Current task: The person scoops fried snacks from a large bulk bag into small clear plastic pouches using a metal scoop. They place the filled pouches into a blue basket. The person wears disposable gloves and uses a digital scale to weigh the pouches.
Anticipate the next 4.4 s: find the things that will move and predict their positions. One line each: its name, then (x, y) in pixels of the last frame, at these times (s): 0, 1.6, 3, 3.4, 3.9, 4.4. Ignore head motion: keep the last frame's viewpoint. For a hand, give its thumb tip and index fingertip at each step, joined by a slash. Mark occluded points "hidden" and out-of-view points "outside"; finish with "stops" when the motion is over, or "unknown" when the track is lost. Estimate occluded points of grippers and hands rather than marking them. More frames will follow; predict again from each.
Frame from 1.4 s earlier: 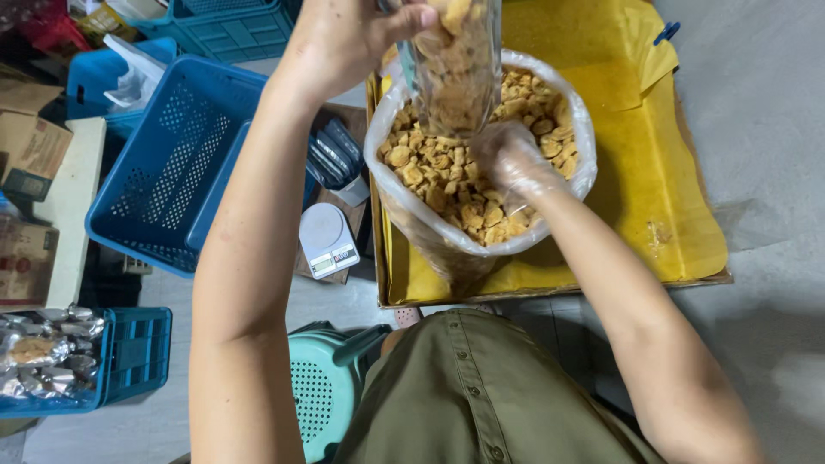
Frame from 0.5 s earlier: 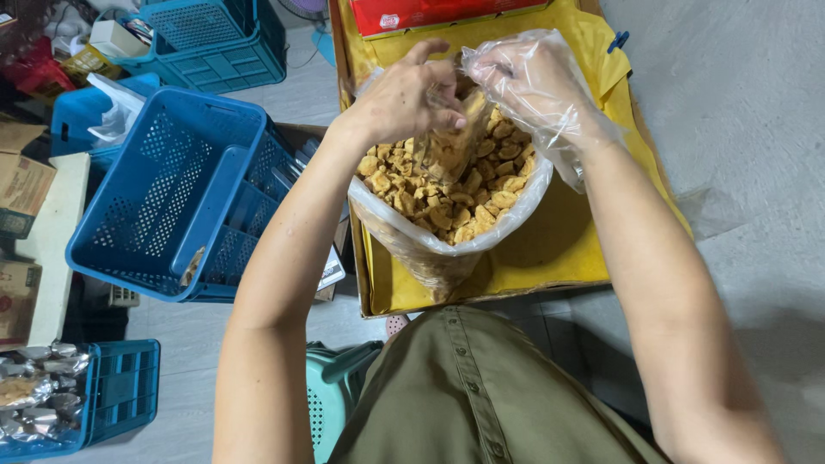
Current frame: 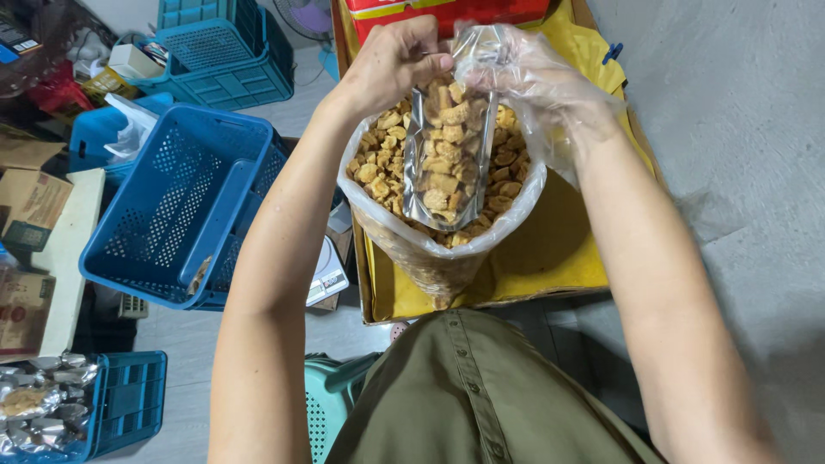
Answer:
clear and silver snack pouch: (449, 139) (418, 149) (138, 205) (182, 234) (251, 270) (262, 259)
left hand: (448, 61)/(426, 62) (373, 97)/(357, 100) (111, 196)/(106, 192) (211, 242)/(202, 221) (272, 285)/(272, 268) (266, 256)/(261, 253)
right hand: (468, 83)/(461, 41) (450, 89)/(446, 86) (140, 152)/(132, 152) (203, 217)/(187, 212) (248, 248)/(245, 246) (234, 224)/(231, 226)

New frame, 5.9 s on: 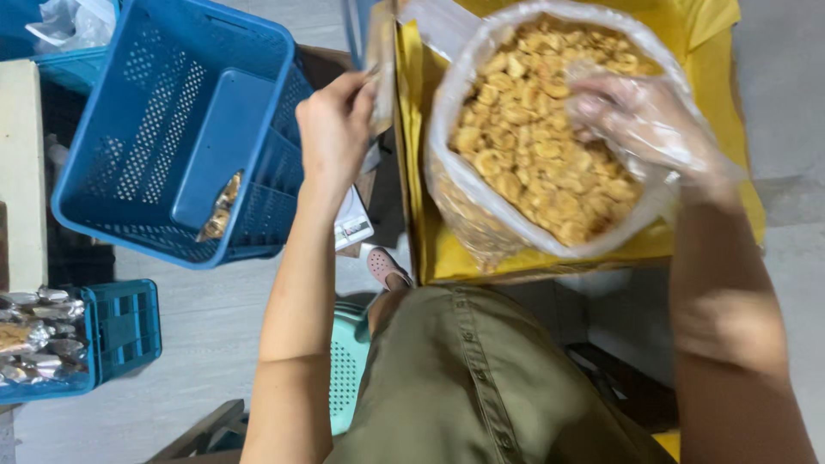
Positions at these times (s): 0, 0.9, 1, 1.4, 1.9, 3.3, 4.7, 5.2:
clear and silver snack pouch: (370, 52) (509, 53) (509, 56) (512, 52) (532, 46) (602, 32) (597, 27) (624, 26)
left hand: (367, 89)/(366, 82) (529, 121)/(542, 105) (531, 126)/(545, 112) (536, 121)/(554, 93) (519, 126)/(540, 53) (507, 38)/(486, 40) (501, 36)/(501, 17) (475, 40)/(494, 25)
right hand: (579, 105)/(571, 90) (557, 109)/(555, 118) (556, 115)/(552, 129) (562, 117)/(553, 112) (588, 69)/(586, 69) (701, 30)/(690, 33) (697, 45)/(690, 40) (737, 33)/(736, 26)

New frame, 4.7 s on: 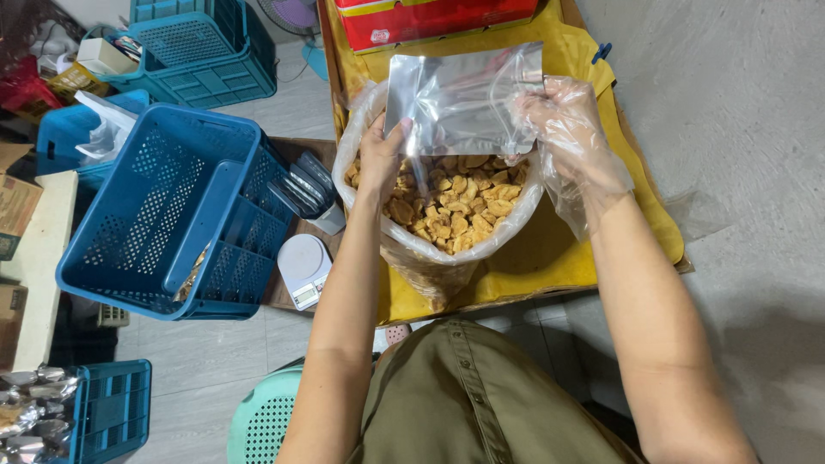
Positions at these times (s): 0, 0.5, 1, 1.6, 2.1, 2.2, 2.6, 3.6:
clear and silver snack pouch: (464, 102) (478, 99) (478, 100) (474, 95) (477, 111) (482, 113) (490, 113) (465, 93)
left hand: (407, 117)/(411, 107) (388, 122)/(405, 111) (399, 120)/(412, 124) (397, 131)/(409, 122) (405, 124)/(408, 130) (408, 124)/(414, 131) (402, 127)/(408, 130) (391, 126)/(408, 119)
right hand: (518, 102)/(512, 100) (535, 91)/(537, 88) (531, 101)/(535, 93) (542, 97)/(536, 84) (525, 126)/(520, 96) (532, 126)/(526, 97) (545, 122)/(539, 99) (520, 79)/(519, 54)

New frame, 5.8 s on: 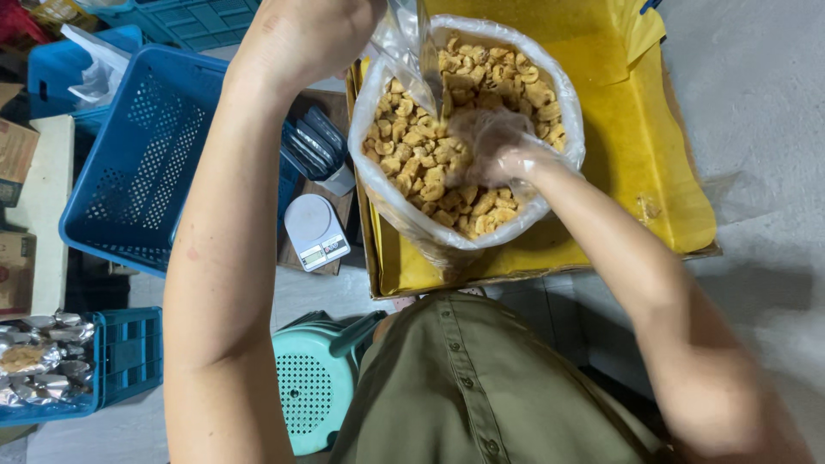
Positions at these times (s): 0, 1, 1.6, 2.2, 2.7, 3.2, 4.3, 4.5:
clear and silver snack pouch: (410, 52) (426, 61) (480, 88) (488, 72) (446, 60) (435, 64) (453, 77) (458, 80)
handful of golden fried snacks: hidden hidden outside (479, 115) (440, 92) (431, 90) (439, 116) (447, 115)
left hand: outside/(379, 11) (393, 34)/outside (487, 38)/(495, 4) (485, 32)/outside outside/(429, 7) (410, 3)/(407, 18) (451, 44)/outside (480, 33)/outside
right hand: (454, 174)/(446, 121) (477, 131)/(464, 108) outside unknown

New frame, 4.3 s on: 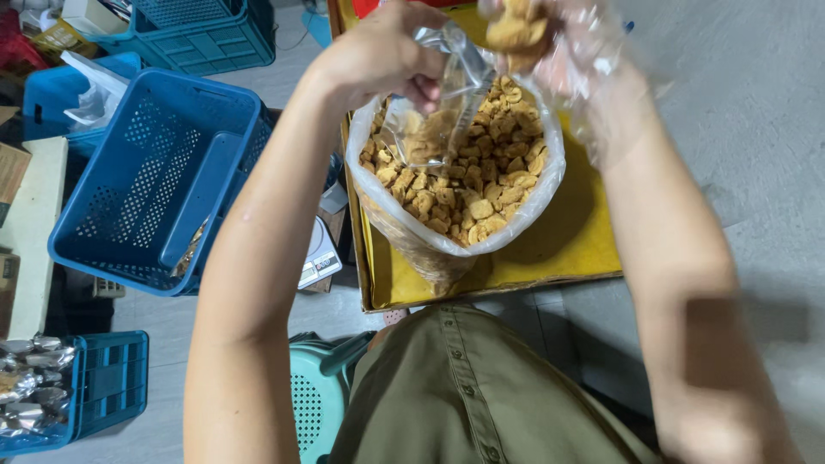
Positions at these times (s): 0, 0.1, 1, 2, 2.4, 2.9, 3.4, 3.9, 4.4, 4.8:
clear and silver snack pouch: (441, 101) (446, 104) (475, 109) (460, 76) (452, 66) (442, 82) (426, 87) (452, 107) (457, 103) (459, 102)
handful of golden fried snacks: (518, 30) (507, 10) (501, 14) hidden hidden hidden hidden hidden hidden hidden
handful of golden fried snacks: hidden hidden hidden hidden hidden hidden hidden (476, 2) (474, 29) (480, 48)
left hand: (439, 72)/(442, 23) (465, 63)/(465, 13) (481, 59)/(473, 12) (443, 27)/outside (437, 14)/outside (411, 28)/outside (391, 41)/outside (454, 53)/(446, 14) (450, 48)/(447, 15) (448, 53)/(458, 9)
right hand: (529, 3)/(529, 12) outside outside (510, 102)/(504, 90) (479, 130)/(485, 125) (475, 132)/(481, 130) (475, 134)/(474, 118) outside outside outside

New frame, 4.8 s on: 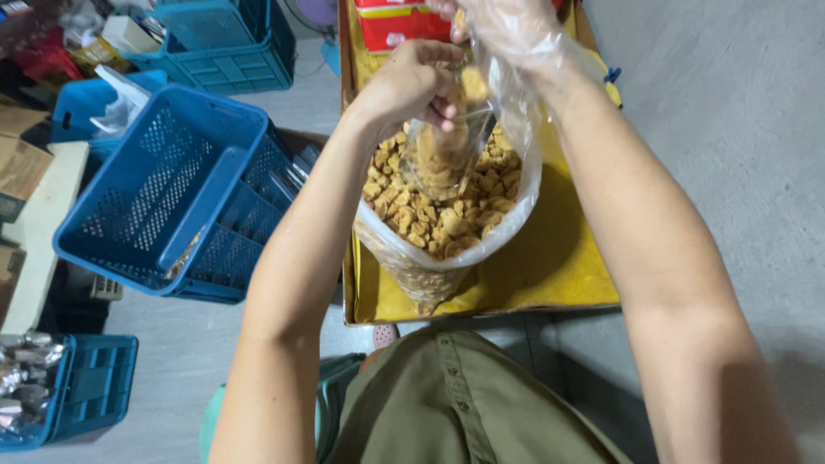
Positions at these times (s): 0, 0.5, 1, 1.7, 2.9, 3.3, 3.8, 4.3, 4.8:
clear and silver snack pouch: (451, 129) (447, 113) (432, 115) (450, 123) (455, 114) (443, 112) (275, 156) (285, 240) (286, 247)
left hand: (442, 85)/(454, 48) (430, 72)/(446, 33) (424, 73)/(432, 34) (448, 79)/(454, 44) (436, 59)/(456, 27) (428, 60)/(441, 47) (217, 143)/(233, 147) (272, 246)/(272, 229) (278, 244)/(277, 234)
right hand: outside/(431, 9) (499, 9)/outside (456, 220)/(462, 196) (466, 64)/(470, 46) (489, 9)/(487, 5) (506, 43)/(507, 35) (437, 171)/(430, 152) (417, 189)/(422, 166) (423, 188)/(430, 170)

